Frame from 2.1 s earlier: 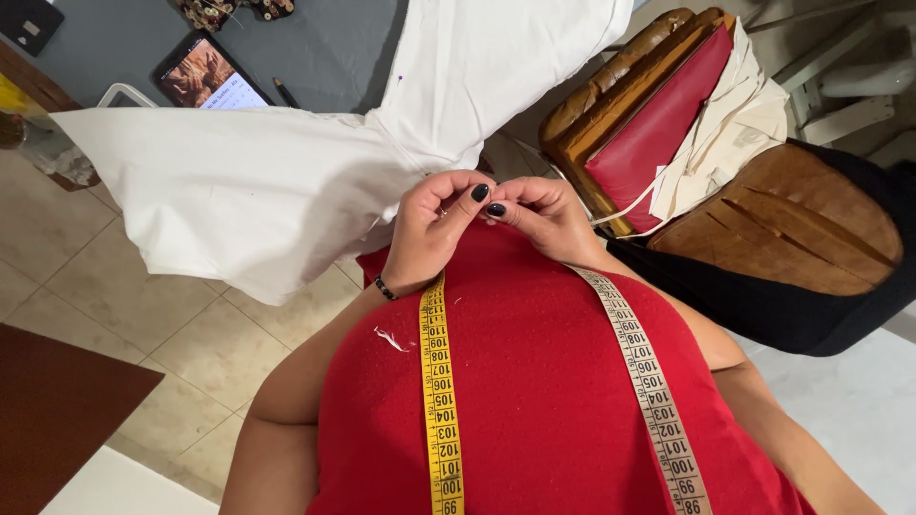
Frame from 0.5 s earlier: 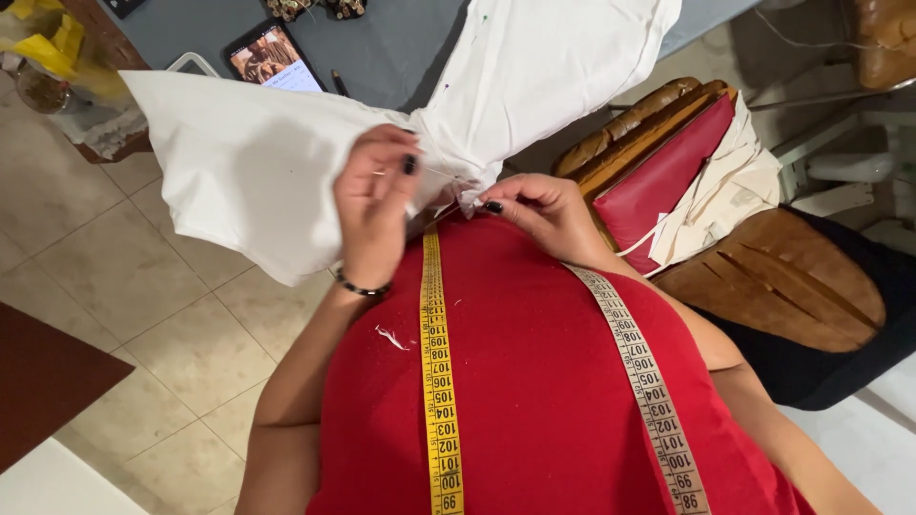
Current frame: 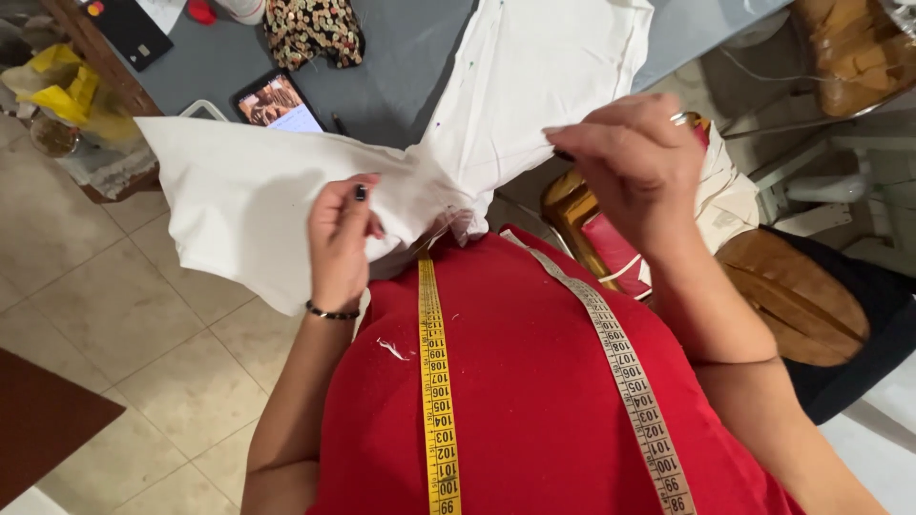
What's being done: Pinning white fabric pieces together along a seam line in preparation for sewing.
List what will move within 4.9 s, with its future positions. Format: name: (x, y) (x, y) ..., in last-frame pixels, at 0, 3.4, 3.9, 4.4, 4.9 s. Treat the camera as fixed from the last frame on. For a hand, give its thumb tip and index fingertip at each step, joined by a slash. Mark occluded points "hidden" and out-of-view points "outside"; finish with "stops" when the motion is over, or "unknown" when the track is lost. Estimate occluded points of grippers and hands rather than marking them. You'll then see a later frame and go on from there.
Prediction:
white fabric garment: (437, 175) (442, 181) (421, 167) (427, 175) (483, 179)
sewing needle with white thread: (547, 139) hidden hidden (801, 127) (517, 215)
left hand: (365, 194)/(368, 188) (424, 146)/(402, 115) (401, 180)/(416, 185) (427, 213)/(431, 213) (499, 215)/(502, 220)

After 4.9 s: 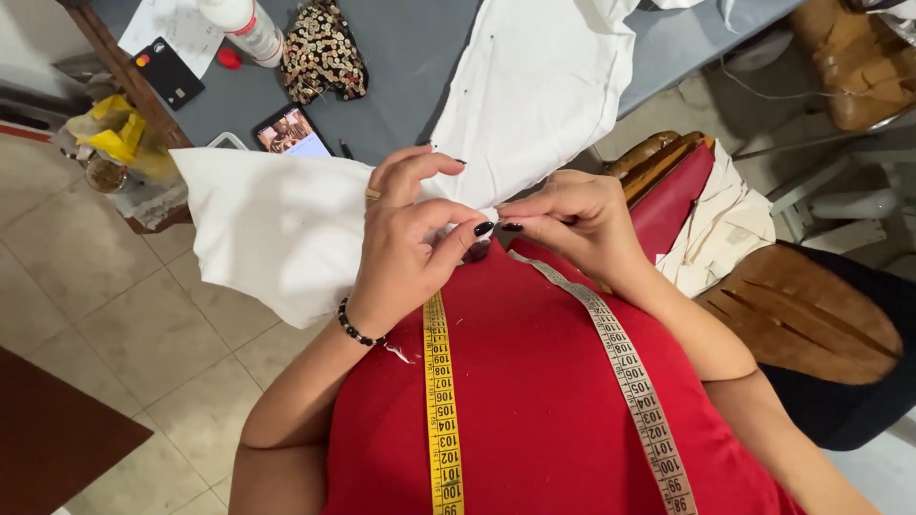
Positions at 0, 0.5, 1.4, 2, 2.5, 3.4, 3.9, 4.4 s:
white fabric garment: (461, 183) (456, 183) (455, 166) (463, 179) (465, 183) (458, 172) (454, 176) (437, 172)
sewing needle with white thread: (497, 217) (502, 206) (496, 207) (497, 212) (494, 212) (488, 200) (483, 208) (471, 232)
left hand: (477, 217)/(480, 222) (471, 215)/(475, 208) (461, 212)/(457, 195) (474, 203)/(483, 205) (473, 205)/(482, 208) (465, 202)/(473, 203) (466, 209)/(474, 209) (461, 220)/(468, 218)
right hand: (514, 221)/(503, 213) (518, 205)/(517, 202) (505, 212)/(503, 201) (518, 212)/(507, 208) (509, 216)/(503, 209) (515, 197)/(501, 186) (510, 201)/(496, 201) (469, 232)/(472, 219)

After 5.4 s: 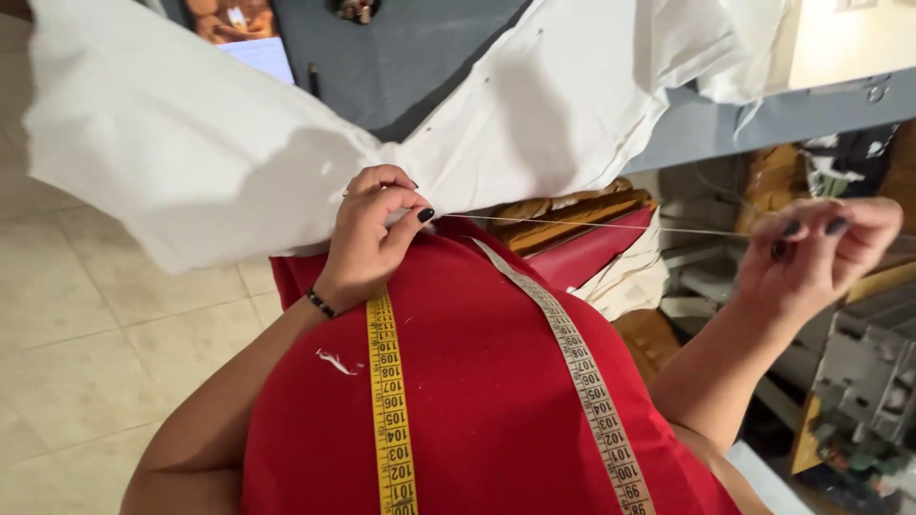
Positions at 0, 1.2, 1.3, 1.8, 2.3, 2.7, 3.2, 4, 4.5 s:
white fabric garment: (422, 160) (427, 178) (437, 176) (436, 164) (442, 170) stops
sewing needle with white thread: (759, 236) (707, 7) (551, 41) (463, 28) (468, 72) stops
left hand: (417, 209)/(424, 208) (407, 125)/(394, 112) (420, 112)/(399, 104) (416, 93)/(400, 89) (448, 99)/(406, 92) (448, 100)/(414, 102) (449, 99)/(435, 105) (441, 102)/(450, 96) (451, 98)/(450, 98)
right hand: (822, 222)/(835, 216) (729, 3)/outside (573, 26)/(570, 25) (467, 17)/(468, 19) (481, 56)/(472, 59) (476, 61)/(465, 65) (483, 53)/(469, 58) (488, 52)/(473, 56) (478, 59)/(468, 60)

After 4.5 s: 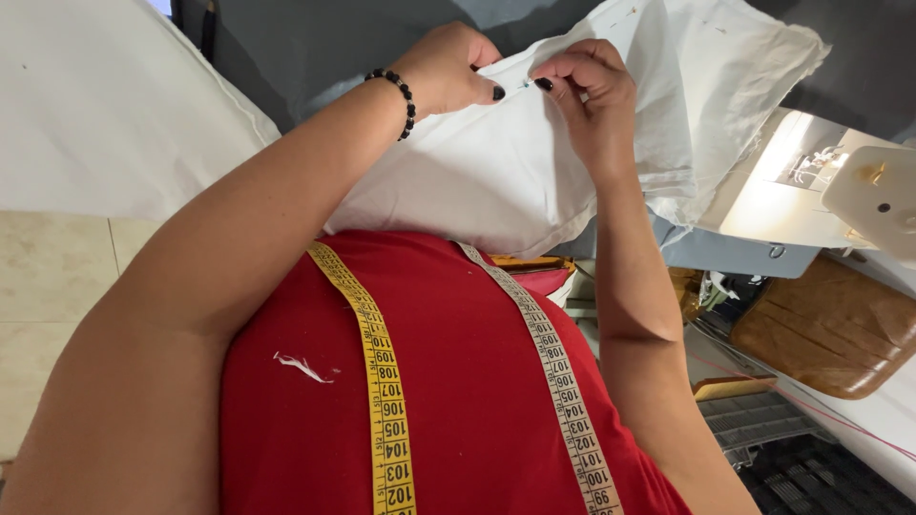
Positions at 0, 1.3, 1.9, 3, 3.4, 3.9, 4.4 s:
sewing needle with white thread: (527, 80) (585, 79) hidden (529, 80) (521, 86) (522, 91) (530, 75)
left hand: (497, 96)/(495, 95) (496, 85)/(467, 73) (486, 80)/(454, 66) (489, 93)/(467, 78) (489, 96)/(472, 84) (497, 100)/(483, 102) (502, 103)/(472, 93)
right hand: (544, 72)/(536, 69) (667, 89)/(668, 69) outside/(904, 289) (554, 76)/(538, 72) (539, 73)/(527, 72) (537, 83)/(527, 80) (548, 82)/(538, 62)

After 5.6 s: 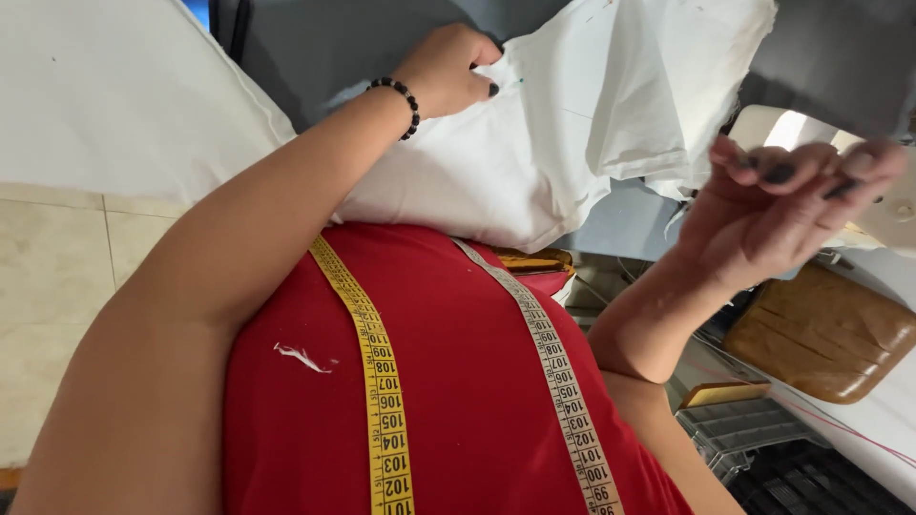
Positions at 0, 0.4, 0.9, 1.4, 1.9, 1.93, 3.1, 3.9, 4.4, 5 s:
sewing needle with white thread: (723, 154) (635, 94) (554, 39) (558, 95) (519, 101) (518, 101) (506, 106) (480, 115) (613, 165) (691, 172)
left hand: (483, 90)/(460, 60) (483, 86)/(460, 58) (486, 114)/(502, 95) (475, 118)/(450, 104) (474, 115)/(468, 115) (475, 115)/(471, 114) (482, 118)/(484, 112) (480, 118)/(446, 95) (475, 116)/(458, 111) (483, 127)/(456, 118)
right hand: (843, 185)/(853, 157) (911, 279)/(909, 273) (552, 65)/(552, 50) (573, 86)/(569, 60) (536, 99)/(527, 90) (536, 98)/(528, 90) (519, 102)/(514, 97) (491, 117)/(484, 111) (706, 157)/(711, 158) (773, 173)/(796, 158)

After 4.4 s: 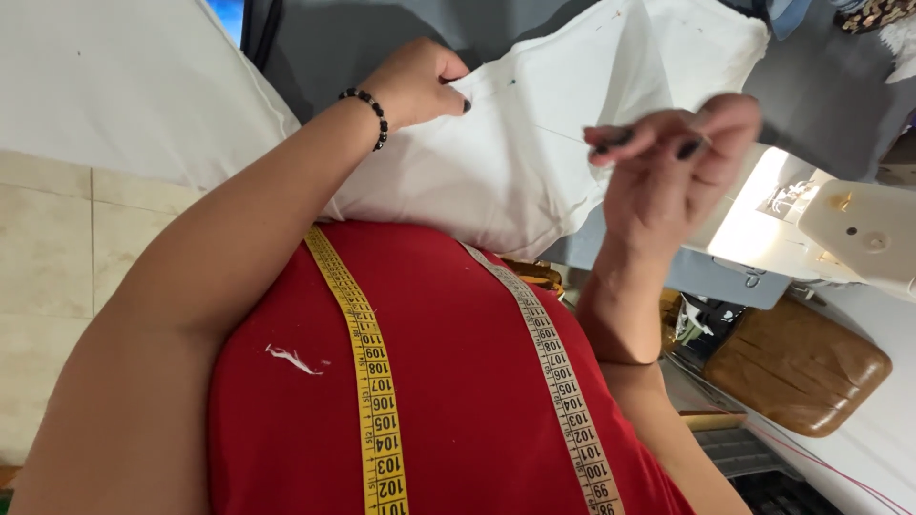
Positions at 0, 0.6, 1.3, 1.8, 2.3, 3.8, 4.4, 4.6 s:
sewing needle with white thread: (593, 146) (675, 149) (494, 106) (476, 106) (470, 110) (646, 171) (692, 150) (534, 71)
left hand: (458, 108)/(439, 103) (467, 118)/(438, 110) (440, 125)/(411, 116) (441, 131)/(437, 128) (444, 127)/(447, 119) (440, 125)/(409, 114) (437, 125)/(417, 124) (431, 145)/(409, 130)
right hand: (688, 131)/(693, 132) (759, 143)/(781, 126) (519, 101)/(507, 98) (497, 105)/(480, 97) (488, 102)/(475, 100) (745, 164)/(749, 157) (766, 128)/(793, 120) (550, 75)/(563, 34)

